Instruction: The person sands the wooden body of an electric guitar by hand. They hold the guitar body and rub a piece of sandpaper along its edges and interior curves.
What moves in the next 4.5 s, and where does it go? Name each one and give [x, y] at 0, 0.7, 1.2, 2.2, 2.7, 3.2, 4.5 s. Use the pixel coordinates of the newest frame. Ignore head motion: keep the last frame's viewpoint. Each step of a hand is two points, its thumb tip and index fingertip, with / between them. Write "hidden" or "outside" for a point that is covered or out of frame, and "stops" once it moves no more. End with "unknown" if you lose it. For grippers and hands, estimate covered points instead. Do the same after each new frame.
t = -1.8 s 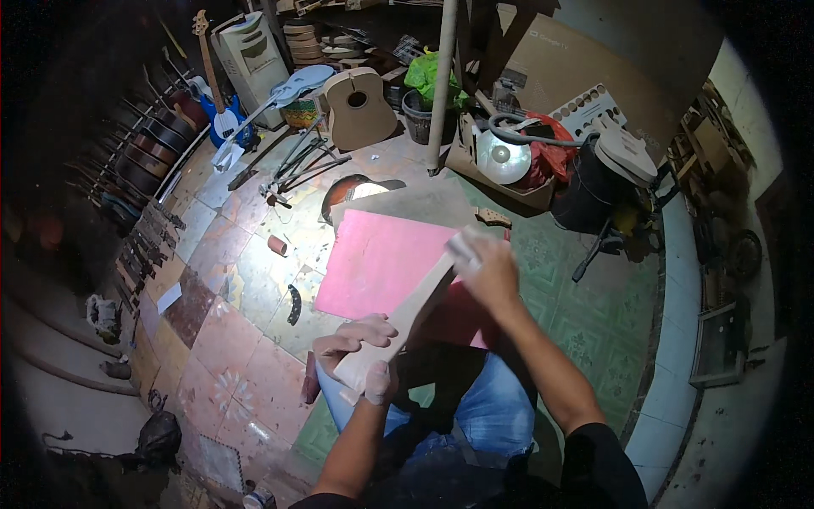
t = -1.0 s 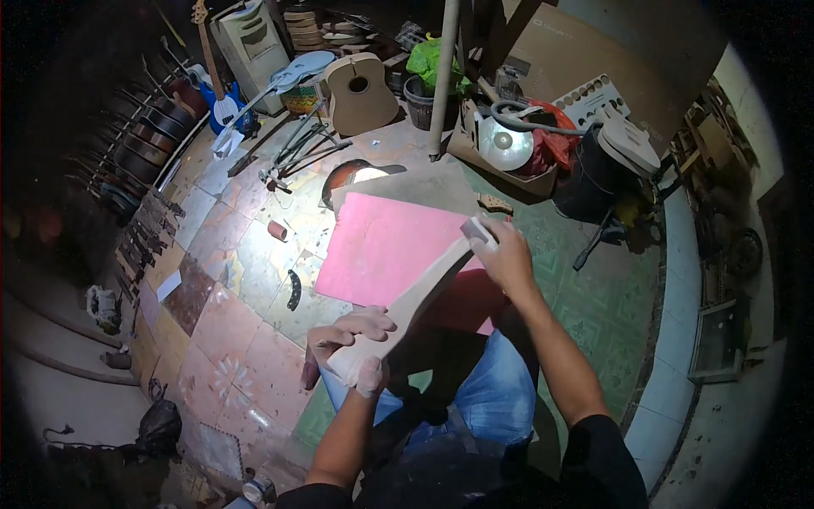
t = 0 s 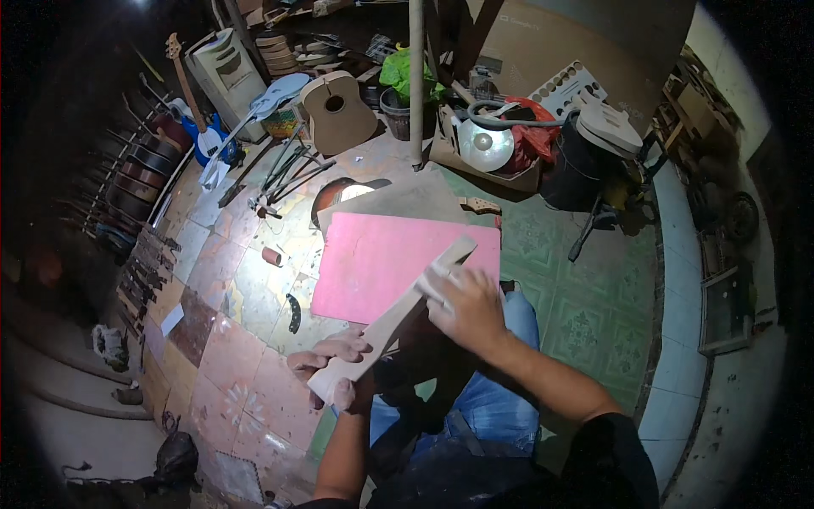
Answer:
unfinished wooden electric guitar body: [392, 328] [405, 313] [392, 306] [400, 305] [392, 307] [386, 309] [391, 318]
folded piece of sandpaper: [432, 284] [462, 239] [415, 268] [414, 270] [405, 275] [410, 273] [452, 233]
left hand: [342, 382]/[320, 360] [349, 365]/[324, 340] [336, 346]/[314, 326] [352, 328]/[320, 311] [340, 330]/[317, 311] [344, 341]/[319, 325] outside/[179, 403]
right hand: [448, 285]/[443, 264] [446, 260]/[446, 237] [420, 263]/[434, 249] [399, 295]/[414, 266] [403, 290]/[419, 262] [417, 270]/[428, 250] [433, 252]/[459, 218]

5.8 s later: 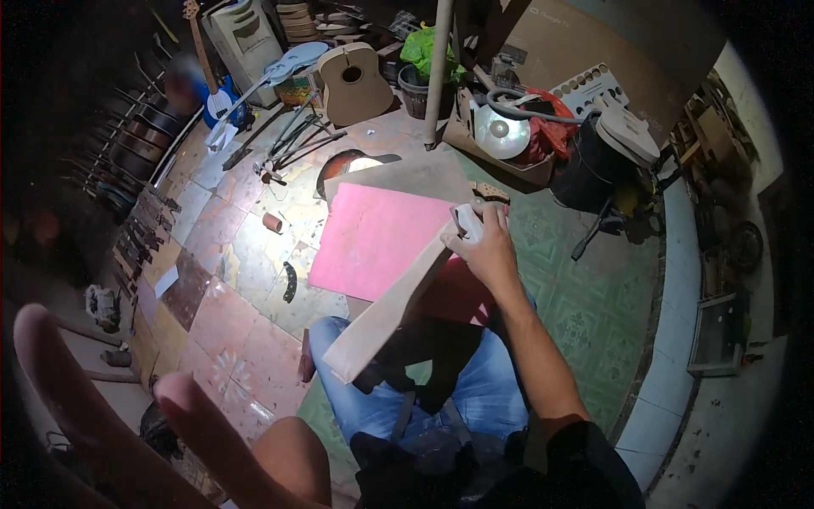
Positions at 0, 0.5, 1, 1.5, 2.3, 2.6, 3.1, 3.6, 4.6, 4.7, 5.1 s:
unfinished wooden electric guitar body: [397, 303] [394, 300] [409, 282] [394, 282] [398, 286] [397, 287] [386, 280] [367, 277] [388, 276] [391, 282] [400, 295]
folded piece of sandpaper: [467, 223] [464, 220] [463, 224] [414, 256] [435, 224] [423, 227] [460, 227] [446, 256] [484, 233] [479, 235] [412, 270]
left hand: [194, 508]/[112, 374] [360, 471]/[266, 364] [364, 328]/[357, 303] [342, 330]/[334, 306] [348, 324]/[342, 301] [342, 325]/[341, 301] [309, 264]/[274, 237] [314, 245]/[247, 260] [337, 290]/[317, 237] [359, 298]/[347, 256] [387, 304]/[363, 270]
right hand: [447, 239]/[476, 210] [448, 236]/[475, 205] [460, 242]/[467, 217] [421, 266]/[420, 247] [429, 242]/[438, 219] [425, 245]/[425, 231] [458, 239]/[467, 213] [440, 269]/[450, 238] [477, 248]/[488, 223] [471, 248]/[484, 224] [406, 291]/[419, 257]

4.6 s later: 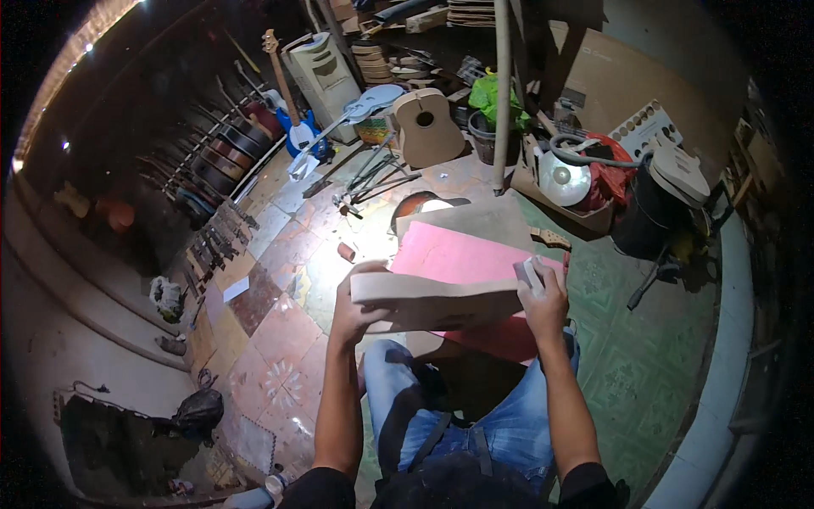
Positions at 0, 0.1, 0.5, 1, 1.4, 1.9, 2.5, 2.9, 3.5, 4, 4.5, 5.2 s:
unfinished wooden electric guitar body: [439, 303] [441, 309] [446, 319] [450, 324] [461, 333] [460, 339] [458, 339] [464, 338] [471, 340] [465, 338] [460, 336] [445, 325]
folded piece of sandpaper: [529, 272] [524, 274] [456, 296] [466, 312] [471, 320] [477, 321] [467, 325] [466, 341] [488, 320] [479, 328] [496, 307] [530, 264]
left hand: [393, 310]/[382, 263] [411, 319]/[405, 281] [434, 325]/[417, 294] [449, 335]/[429, 308] [454, 351]/[434, 324] [453, 355]/[432, 327] [454, 354]/[431, 328] [458, 358]/[437, 331] [462, 359]/[452, 336] [462, 361]/[448, 333] [462, 356]/[434, 331] [426, 351]/[404, 326]
right hand: [522, 286]/[533, 263] [516, 286]/[529, 264] [449, 313]/[464, 286] [465, 325]/[477, 295] [466, 341]/[475, 307] [468, 339]/[473, 306] [461, 347]/[465, 312] [468, 352]/[477, 316] [483, 343]/[489, 311] [478, 346]/[484, 315] [502, 315]/[507, 287] [513, 282]/[515, 261]

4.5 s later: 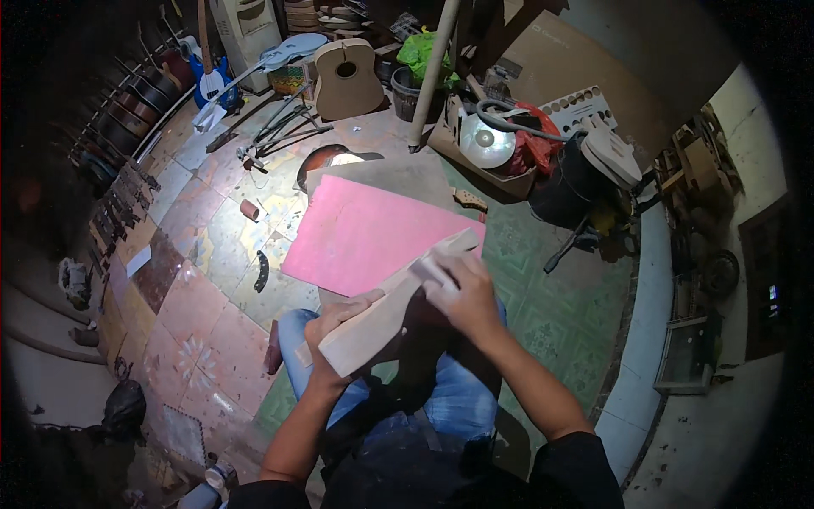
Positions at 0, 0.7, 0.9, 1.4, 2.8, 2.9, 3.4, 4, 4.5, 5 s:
unfinished wooden electric guitar body: [397, 308] [375, 293] [356, 290] [329, 271] [322, 276] [319, 275] [333, 277] [362, 283] [359, 282] [355, 285]
folded piece of sandpaper: [430, 272] [467, 227] [451, 225] [446, 276] [439, 309] [436, 307] [449, 307] [437, 313] [438, 284] [434, 262]
left hand: [400, 330]/[367, 303] [355, 324]/[327, 296] [318, 321]/[291, 296] [235, 274]/[232, 259] [278, 262]/[209, 266] [271, 262]/[211, 265] [249, 264]/[226, 261] [299, 304]/[255, 273] [308, 306]/[264, 283] [313, 315]/[280, 292]
right hand: [437, 281]/[442, 250] [447, 244]/[450, 222] [442, 228]/[450, 219] [447, 258]/[444, 259] [448, 297]/[440, 286] [448, 297]/[440, 286] [459, 295]/[449, 288] [436, 293]/[436, 289] [429, 280]/[437, 281] [432, 259]/[430, 263]

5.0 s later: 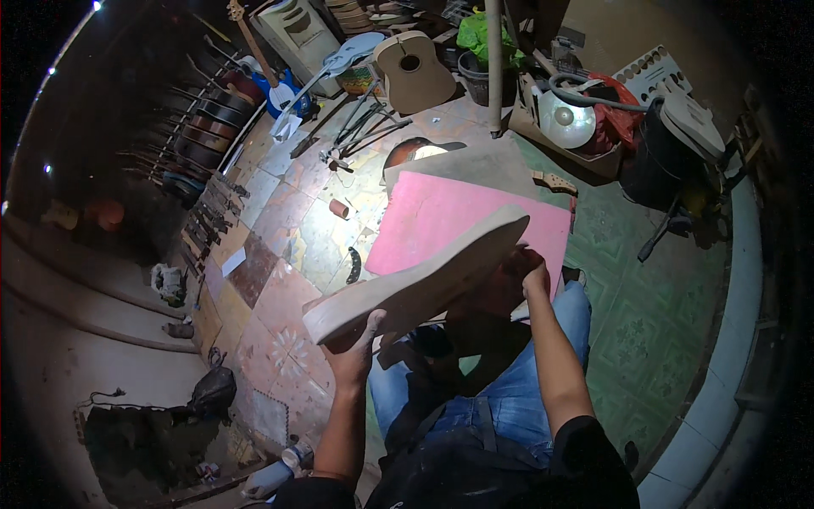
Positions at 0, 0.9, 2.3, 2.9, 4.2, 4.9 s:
unfinished wooden electric guitar body: [422, 285] [444, 315] [454, 326] stops
folded piece of sandpaper: [520, 253] [464, 307] [458, 358] [469, 340] [472, 335] [457, 363]
left hand: [380, 314]/[349, 293] [438, 354]/[407, 325] [451, 383]/[424, 346] [451, 388]/[423, 348] [431, 388]/[407, 352] [435, 386]/[410, 349]
right hand: [518, 250]/[517, 255] [478, 322]/[462, 298] [472, 358]/[455, 341] [478, 354]/[466, 337] [480, 352]/[468, 336] [476, 360]/[460, 344]

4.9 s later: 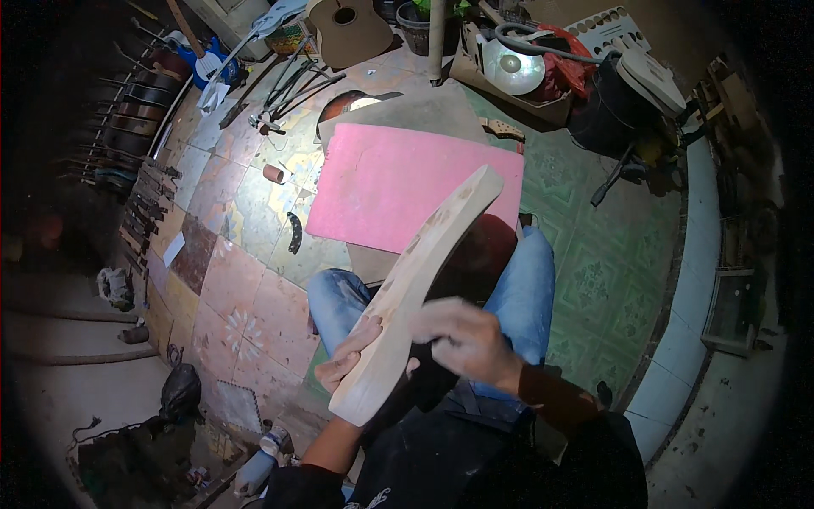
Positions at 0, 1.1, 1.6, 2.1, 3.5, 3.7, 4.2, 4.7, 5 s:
unfinished wooden electric guitar body: [412, 288] [410, 287] [408, 285] [404, 277] [420, 270] [413, 266] [427, 245] [441, 237] [433, 236]
folded piece of sandpaper: [421, 327] [430, 292] [424, 296] [429, 260] [408, 268] [412, 306] [442, 273] [458, 270] [457, 260]
left hand: [400, 354]/[365, 317] [376, 347]/[370, 309] [343, 345]/[376, 312] [354, 320]/[376, 301] [426, 297]/[402, 272] [426, 278]/[401, 249] [454, 247]/[438, 213] [462, 245]/[448, 207] [457, 237]/[441, 204]
right hand: [442, 321]/[422, 306] [444, 308]/[425, 292] [445, 301]/[427, 289] [452, 276]/[431, 259] [449, 328]/[401, 292] [448, 338]/[392, 306] [466, 323]/[405, 287] [480, 321]/[426, 287] [472, 310]/[420, 269]

